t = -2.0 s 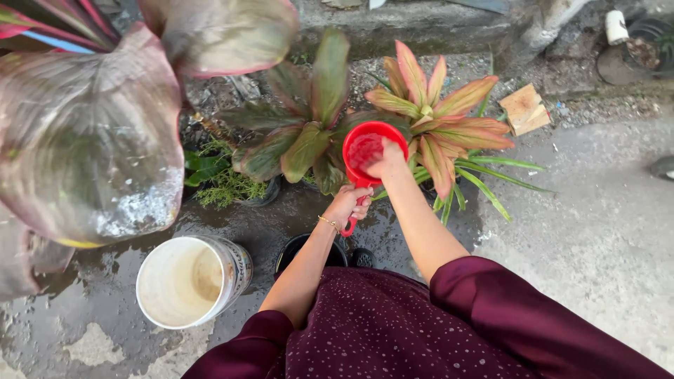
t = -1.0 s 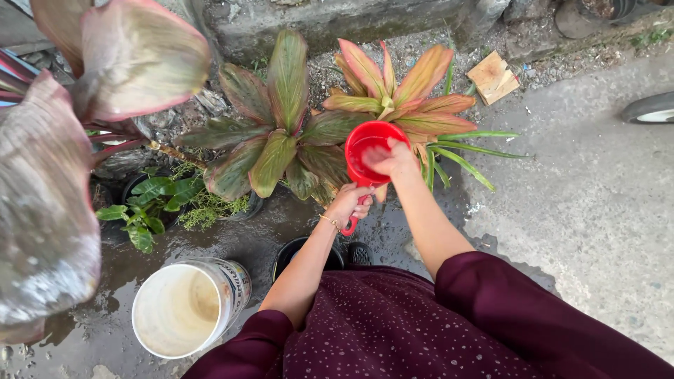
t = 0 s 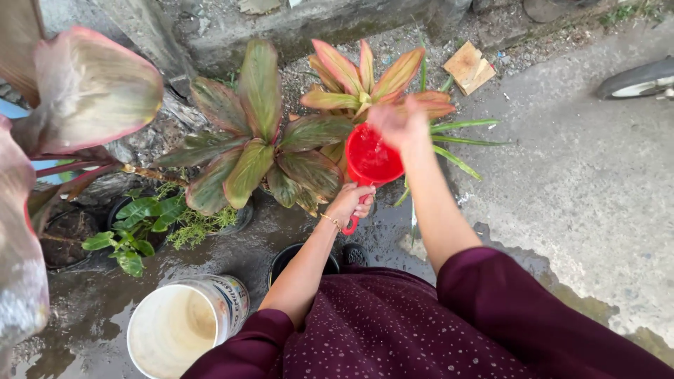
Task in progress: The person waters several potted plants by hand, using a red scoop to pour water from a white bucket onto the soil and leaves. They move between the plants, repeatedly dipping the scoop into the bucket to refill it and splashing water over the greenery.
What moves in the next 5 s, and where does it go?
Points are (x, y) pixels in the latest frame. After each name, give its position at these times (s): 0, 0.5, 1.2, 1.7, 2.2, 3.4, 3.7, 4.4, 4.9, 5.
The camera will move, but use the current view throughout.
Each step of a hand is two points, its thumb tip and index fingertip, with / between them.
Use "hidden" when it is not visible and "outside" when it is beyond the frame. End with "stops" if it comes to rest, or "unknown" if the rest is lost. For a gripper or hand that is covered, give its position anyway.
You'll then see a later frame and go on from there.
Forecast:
red plastic water scoop: (375, 157) (389, 161) (383, 162) stops
right hand: (411, 97)/(385, 105) (404, 140)/(395, 146) (406, 124)/(389, 131) (426, 60)/(394, 73) (390, 146)/(376, 145) (423, 80)/(395, 81) (393, 137)/(386, 139) (408, 108)/(389, 112) (427, 89)/(399, 89) (455, 66)/(429, 68)

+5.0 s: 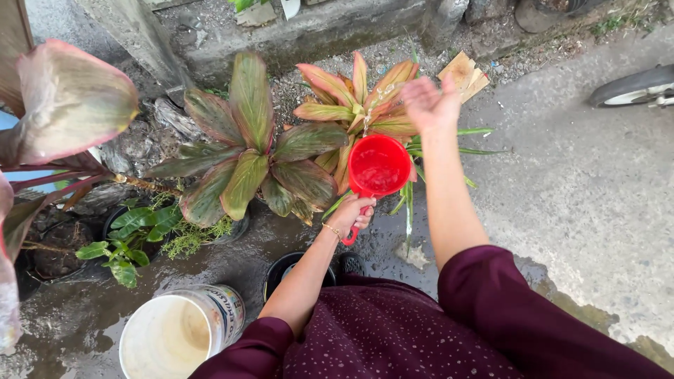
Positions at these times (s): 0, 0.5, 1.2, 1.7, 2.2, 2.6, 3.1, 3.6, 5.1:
red plastic water scoop: (378, 169) (382, 168) (373, 164) (356, 161) (346, 159) (339, 159) (340, 160) (342, 155) (339, 160)
left hand: (374, 201)/(373, 203) (377, 200)/(374, 203) (371, 197)/(369, 202) (359, 190)/(359, 195) (352, 189)/(349, 193) (347, 189)/(347, 195) stops
right hand: (451, 76)/(425, 78) (388, 155)/(379, 153) (391, 141)/(378, 145) (354, 80)/(327, 94) (356, 124)/(342, 132) (343, 107)/(336, 118) (325, 88)/(305, 105) (354, 134)/(347, 139) (330, 85)/(313, 96)

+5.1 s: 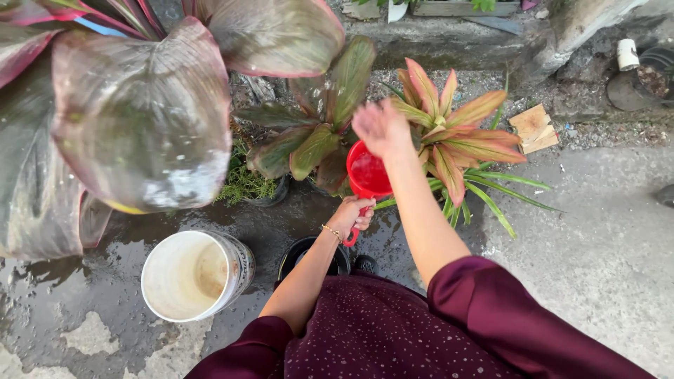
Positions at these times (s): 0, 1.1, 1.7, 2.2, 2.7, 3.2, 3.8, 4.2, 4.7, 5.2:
red plastic water scoop: (376, 172) (409, 181) (412, 184) (404, 183) (409, 182) (403, 183) (410, 183) (408, 182) stops
left hand: (373, 200)/(371, 206) (399, 211)/(399, 211) (399, 214)/(398, 215) (393, 212)/(392, 214) (397, 212)/(393, 213) (393, 211)/(390, 215) (398, 214)/(393, 216) (398, 211)/(395, 215) (401, 209)/(399, 214) (397, 209)/(394, 211)
right hand: (388, 99)/(369, 105) (429, 164)/(413, 163) (422, 176)/(422, 167) (504, 108)/(473, 109) (412, 173)/(406, 171) (463, 75)/(436, 76) (408, 174)/(404, 170) (478, 110)/(457, 104) (451, 132)/(444, 135) (417, 133)/(408, 138)

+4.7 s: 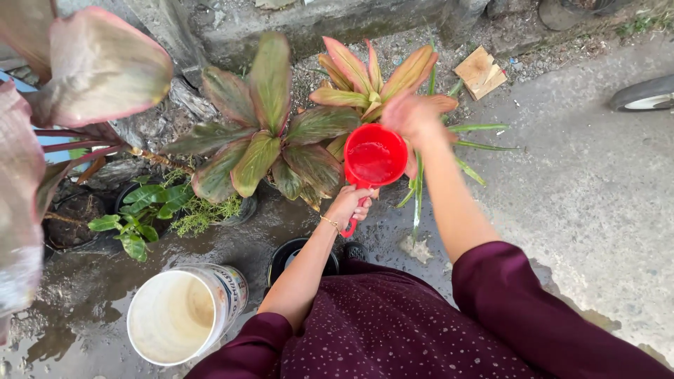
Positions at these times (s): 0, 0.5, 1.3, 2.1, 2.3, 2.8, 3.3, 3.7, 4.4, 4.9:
red plastic water scoop: (375, 159) (370, 159) (374, 160) (363, 162) (363, 156) (366, 159) (355, 146) (338, 145) (324, 142) (314, 148)
left hand: (372, 190)/(371, 195) (368, 190)/(366, 193) (370, 192)/(369, 195) (362, 193)/(362, 195) (363, 189)/(361, 193) (364, 190)/(365, 193) (357, 179)/(356, 183) (345, 178)/(344, 179) (333, 174)/(334, 178) (326, 178)/(326, 181)
right hand: (402, 102)/(396, 107) (371, 110)/(363, 118) (363, 155)/(371, 157) (399, 52)/(396, 52) (377, 104)/(373, 108) (390, 98)/(375, 100) (374, 95)/(372, 99) (339, 110)/(327, 116) (328, 115)/(326, 121) (264, 69)/(253, 83)

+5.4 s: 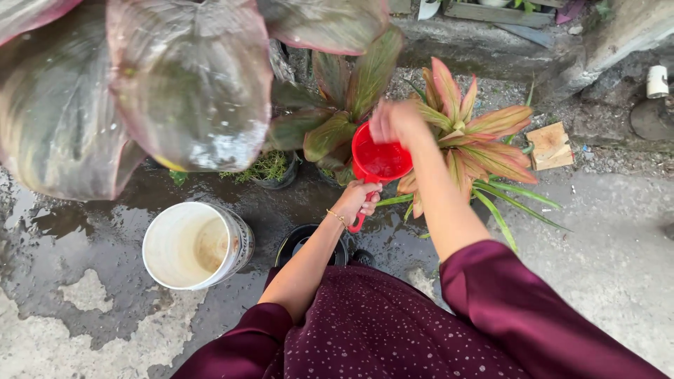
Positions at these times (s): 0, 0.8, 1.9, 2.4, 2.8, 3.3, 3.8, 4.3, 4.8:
red plastic water scoop: (381, 155) (387, 155) (400, 161) (406, 163) (424, 167) (416, 171) (426, 171) (408, 173) (412, 173)
left hand: (379, 187)/(378, 188) (385, 186)/(383, 191) (394, 193)/(392, 196) (397, 195)/(394, 196) (411, 198)/(407, 199) (406, 199)/(403, 201) (415, 201)/(410, 202) (400, 202)/(395, 202) (402, 204)/(398, 204)
right hand: (383, 98)/(379, 111) (381, 22)/(369, 27) (377, 74)/(372, 86) (408, 136)/(408, 144) (433, 139)/(428, 140) (510, 82)/(498, 84) (413, 163)/(412, 170) (494, 65)/(473, 66) (403, 169)/(403, 176)

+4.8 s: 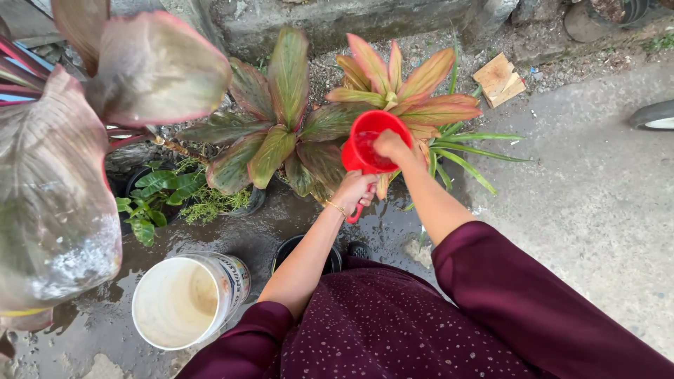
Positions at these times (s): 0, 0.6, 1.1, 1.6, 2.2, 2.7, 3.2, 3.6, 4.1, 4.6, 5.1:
red plastic water scoop: (377, 145) (363, 151) (373, 142) (374, 135) (362, 127) (338, 133) (342, 135) (355, 150) (359, 150) (354, 143) (294, 155)
left hand: (378, 178)/(374, 180) (366, 181)/(362, 184) (374, 175)/(370, 178) (377, 167)/(375, 169) (368, 161)/(364, 164) (350, 162)/(348, 165) (355, 163)/(353, 168) (370, 178)/(368, 184) (372, 179)/(370, 184) (368, 172)/(367, 178) (309, 183)/(309, 188)
right hand: (372, 143)/(374, 149) (402, 56)/(392, 63) (367, 131)/(374, 134) (419, 44)/(402, 55) (351, 111)/(359, 120) (314, 46)/(310, 60) (336, 52)/(328, 50) (374, 106)/(366, 107) (380, 109)/(373, 113) (368, 105)/(361, 109) (307, 119)/(302, 123)

